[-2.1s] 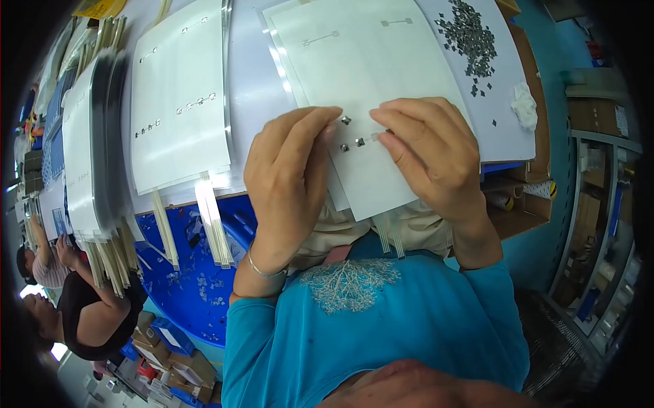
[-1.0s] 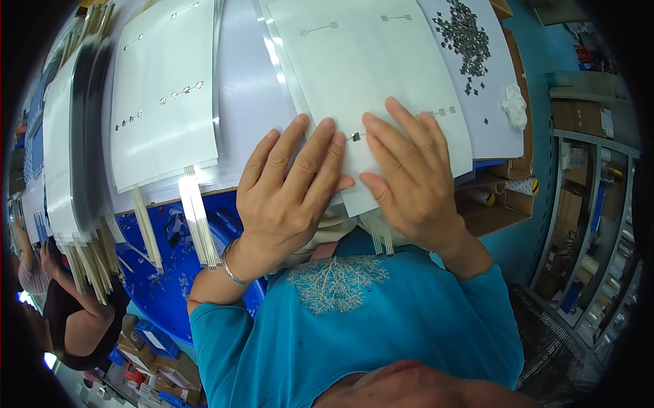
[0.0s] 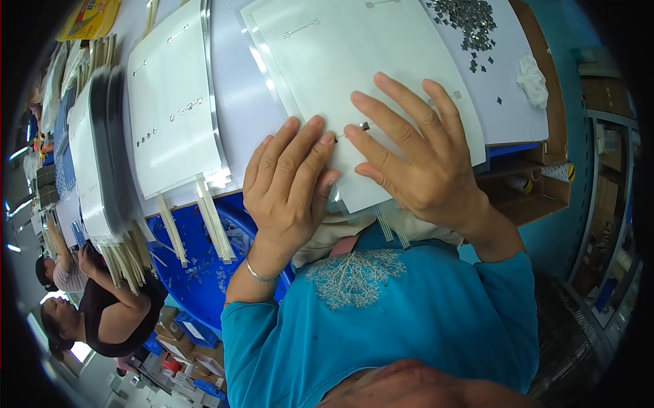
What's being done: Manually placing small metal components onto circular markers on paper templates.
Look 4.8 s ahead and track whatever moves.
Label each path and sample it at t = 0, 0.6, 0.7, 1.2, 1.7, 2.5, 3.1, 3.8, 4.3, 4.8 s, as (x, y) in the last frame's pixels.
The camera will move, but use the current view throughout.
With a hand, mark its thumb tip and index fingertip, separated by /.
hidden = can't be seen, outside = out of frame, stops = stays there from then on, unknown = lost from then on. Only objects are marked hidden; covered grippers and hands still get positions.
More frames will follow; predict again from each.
small square metal dome: hidden hidden hidden hidden hidden (427, 118) (404, 120) stops
left hand: (338, 166)/(329, 133) (347, 169)/(331, 127) (370, 173)/(351, 121) (362, 188)/(347, 134) (313, 184)/(299, 148) (373, 172)/(363, 105) (382, 178)/(371, 105) (391, 171)/(394, 114) (396, 171)/(395, 109) (396, 171)/(393, 107)
right hand: (361, 169)/(352, 137) (380, 162)/(373, 135) (403, 137)/(404, 107) (396, 136)/(397, 107) (427, 129)/(438, 99) (439, 148)/(433, 117) (423, 153)/(423, 122) (477, 106)/(478, 86) (497, 109)/(502, 98) (488, 129)/(488, 107)

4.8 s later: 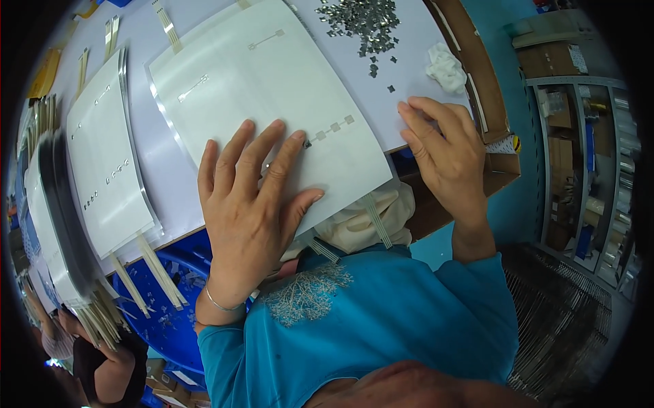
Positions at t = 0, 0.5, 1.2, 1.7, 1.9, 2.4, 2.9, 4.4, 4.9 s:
small square metal dome: (391, 89) (391, 89) (391, 89) (363, 119) (338, 126) stops
small square metal dome: hidden hidden (376, 74) (376, 74) (376, 74) (376, 74) (386, 92) hidden (354, 121)
left hand: (316, 193)/(299, 132) (317, 191)/(293, 129) (332, 198)/(314, 130) (329, 195)/(319, 130) (331, 192)/(317, 125) (339, 194)/(322, 122) (341, 182)/(329, 124) (341, 182)/(329, 117) (344, 185)/(346, 121)
right hand: (407, 129)/(403, 107) (340, 164)/(331, 127) (401, 109)/(404, 86) (374, 138)/(367, 111) (352, 149)/(343, 119) (382, 107)/(380, 80) (395, 108)/(390, 90) (361, 147)/(356, 118) (367, 146)/(366, 123)

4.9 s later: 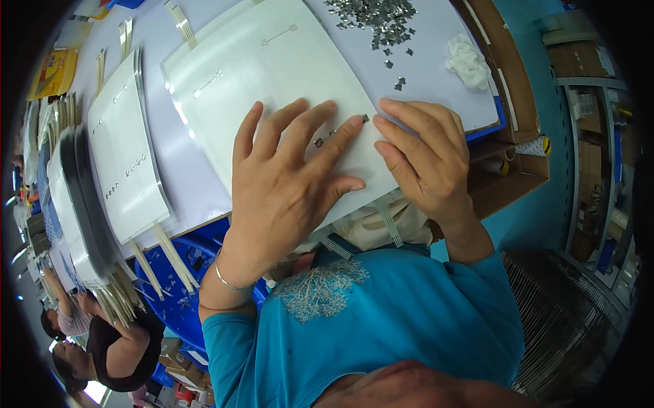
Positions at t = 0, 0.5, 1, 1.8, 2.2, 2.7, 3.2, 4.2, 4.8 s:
left hand: (356, 183)/(357, 117) (325, 196)/(325, 136) (330, 189)/(321, 121) (329, 186)/(317, 133) (323, 187)/(311, 150) (323, 185)/(314, 145) (325, 186)/(314, 142) (332, 183)/(317, 143) (337, 191)/(335, 133)
right hand: (381, 143)/(379, 120) (382, 143)/(376, 118) (378, 143)/(372, 118) (353, 158)/(342, 133) (344, 171)/(334, 153) (356, 165)/(346, 144) (356, 160)/(339, 136) (344, 171)/(343, 136) (360, 157)/(350, 126)

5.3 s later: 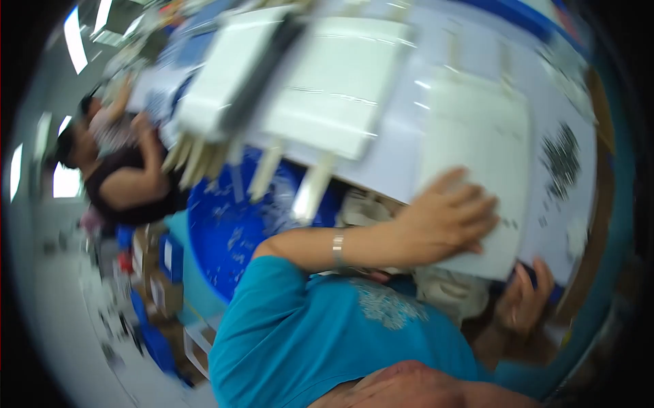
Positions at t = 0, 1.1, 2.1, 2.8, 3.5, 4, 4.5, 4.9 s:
left hand: (472, 252)/(495, 220) (408, 231)/(405, 222) (414, 237)/(409, 231) (473, 243)/(475, 240) (463, 246)/(467, 244) (464, 241)/(468, 239) (482, 229)/(485, 227) (473, 229)/(476, 226)
right hand: (519, 276)/(520, 267) (472, 238)/(471, 233) (453, 228)/(452, 222) (450, 219)/(447, 212) (439, 212)/(435, 204) (431, 208)/(427, 201) (427, 206)/(422, 196) (423, 204)/(418, 194)

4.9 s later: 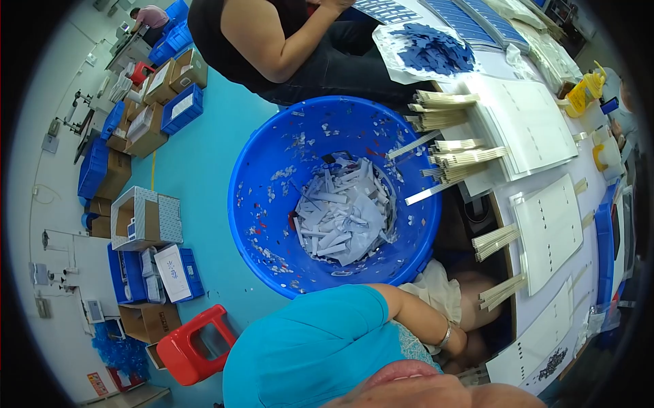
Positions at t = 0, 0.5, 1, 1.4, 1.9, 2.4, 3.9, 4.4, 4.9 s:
white circuit template sheet: (532, 341) (532, 341) (532, 341) (532, 341) (532, 341) (532, 343) (510, 352) stops
left hand: (463, 346)/(464, 345) (465, 344)/(466, 343) (420, 357)/(421, 351) (434, 392)/(446, 391) (500, 370)/(527, 369) (501, 371)/(519, 370) (508, 350)/(532, 344) (504, 355)/(528, 342) (504, 356)/(526, 344)
right hand: (469, 312)/(469, 301) (473, 307)/(473, 295) (446, 344)/(447, 339) (433, 363)/(444, 351) outside (509, 405)/(516, 405) (518, 386)/(522, 383) stops

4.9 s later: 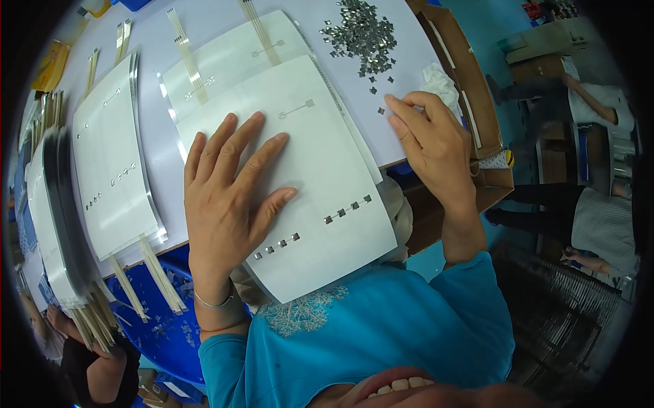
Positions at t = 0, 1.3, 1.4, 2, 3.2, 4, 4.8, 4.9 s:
small square metal dome: (381, 110) (290, 112) (290, 113) (291, 113) hidden (281, 117) hidden hidden
small square metal dome: hidden (287, 105) (287, 109) (312, 101) (310, 107) stops
left hand: (296, 188)/(282, 136) (303, 182)/(282, 131) (302, 183)/(283, 130) (305, 166)/(281, 116) (294, 160)/(274, 112) (303, 138)/(309, 95) (285, 159)/(280, 119) (287, 157)/(283, 118)
right hand: (396, 114)/(393, 99) (316, 129)/(297, 99) (317, 128)/(298, 100) (332, 121)/(321, 97) (330, 137)/(326, 118) (327, 136)/(322, 122) (397, 103)/(399, 82) (394, 94)/(397, 78)

